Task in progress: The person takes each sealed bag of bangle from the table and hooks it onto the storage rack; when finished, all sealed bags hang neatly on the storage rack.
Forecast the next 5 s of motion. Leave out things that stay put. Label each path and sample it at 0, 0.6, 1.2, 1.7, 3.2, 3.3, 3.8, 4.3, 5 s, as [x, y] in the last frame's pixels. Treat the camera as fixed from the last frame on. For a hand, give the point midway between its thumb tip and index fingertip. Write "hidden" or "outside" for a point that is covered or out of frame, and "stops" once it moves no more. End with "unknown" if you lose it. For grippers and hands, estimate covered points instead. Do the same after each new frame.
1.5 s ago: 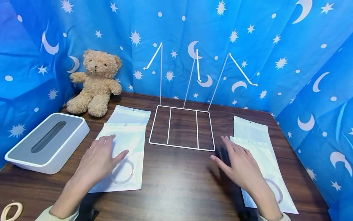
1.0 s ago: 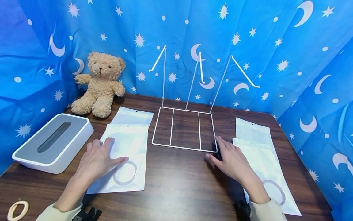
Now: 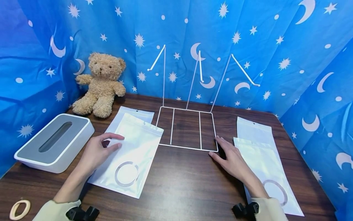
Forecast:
white sealed bag with pinkish bangle: [130, 153] [133, 149] [140, 128] [152, 112] [151, 105] [152, 103] [159, 88] [161, 80] [160, 75]
left hand: [124, 141] [128, 134] [126, 121] [133, 104] [135, 96] [136, 94] [146, 79] [150, 72] [149, 81]

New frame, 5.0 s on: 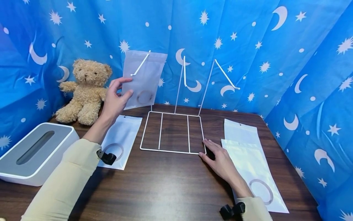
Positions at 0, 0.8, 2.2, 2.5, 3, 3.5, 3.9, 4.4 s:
white sealed bag with brownish bangle: [120, 141] [117, 140] [120, 144] [121, 144] [118, 143] [115, 139] [115, 136] [125, 130]
left hand: [134, 85] [118, 133] [111, 130] [118, 135] [117, 134] [113, 130] [117, 124] [124, 120]

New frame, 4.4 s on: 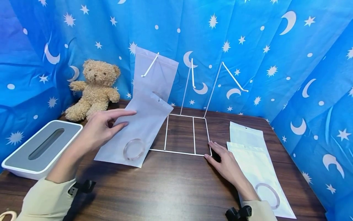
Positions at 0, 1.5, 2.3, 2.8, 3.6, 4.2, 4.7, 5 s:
white sealed bag with brownish bangle: [137, 128] [177, 119] [177, 116] [179, 105] [187, 93] [186, 89] stops
left hand: [133, 120] [164, 108] [166, 105] [169, 94] [177, 87] [177, 90] [159, 125] [153, 141]

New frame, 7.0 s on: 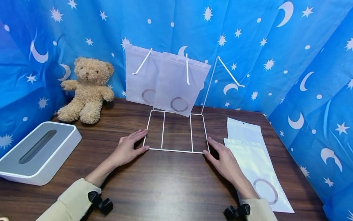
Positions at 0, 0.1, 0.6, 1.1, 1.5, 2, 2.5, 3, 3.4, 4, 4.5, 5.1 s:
white sealed bag with pinkish bangle: [256, 173] [256, 173] [256, 173] [253, 172] [252, 171] [246, 168] [240, 154] [231, 145] [240, 136] [240, 128] stops
right hand: [209, 144] [212, 143] [251, 152] [258, 156] [258, 157] [258, 152] [250, 140] [249, 134] [262, 128] [264, 118] [263, 118] [260, 118]

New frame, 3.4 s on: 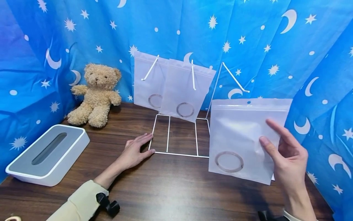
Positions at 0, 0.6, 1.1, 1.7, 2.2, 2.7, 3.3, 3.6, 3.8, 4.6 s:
white sealed bag with pinkish bangle: [245, 139] [245, 131] [246, 131] [244, 130] [239, 130] [235, 120] [225, 100] [223, 97] [224, 98] [222, 93]
right hand: [267, 132] [269, 122] [268, 122] [265, 122] [261, 122] [254, 114] [241, 93] [238, 94] [238, 97] [257, 120]

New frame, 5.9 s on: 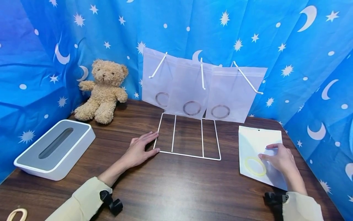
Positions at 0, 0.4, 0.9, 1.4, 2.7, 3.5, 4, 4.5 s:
white sealed bag with yellow bangle: [261, 157] [258, 155] [265, 151] [271, 154] [218, 137] [208, 127] [204, 120] [201, 99]
right hand: [268, 150] [271, 146] [278, 140] [282, 142] [241, 133] [229, 122] [224, 112] [217, 94]

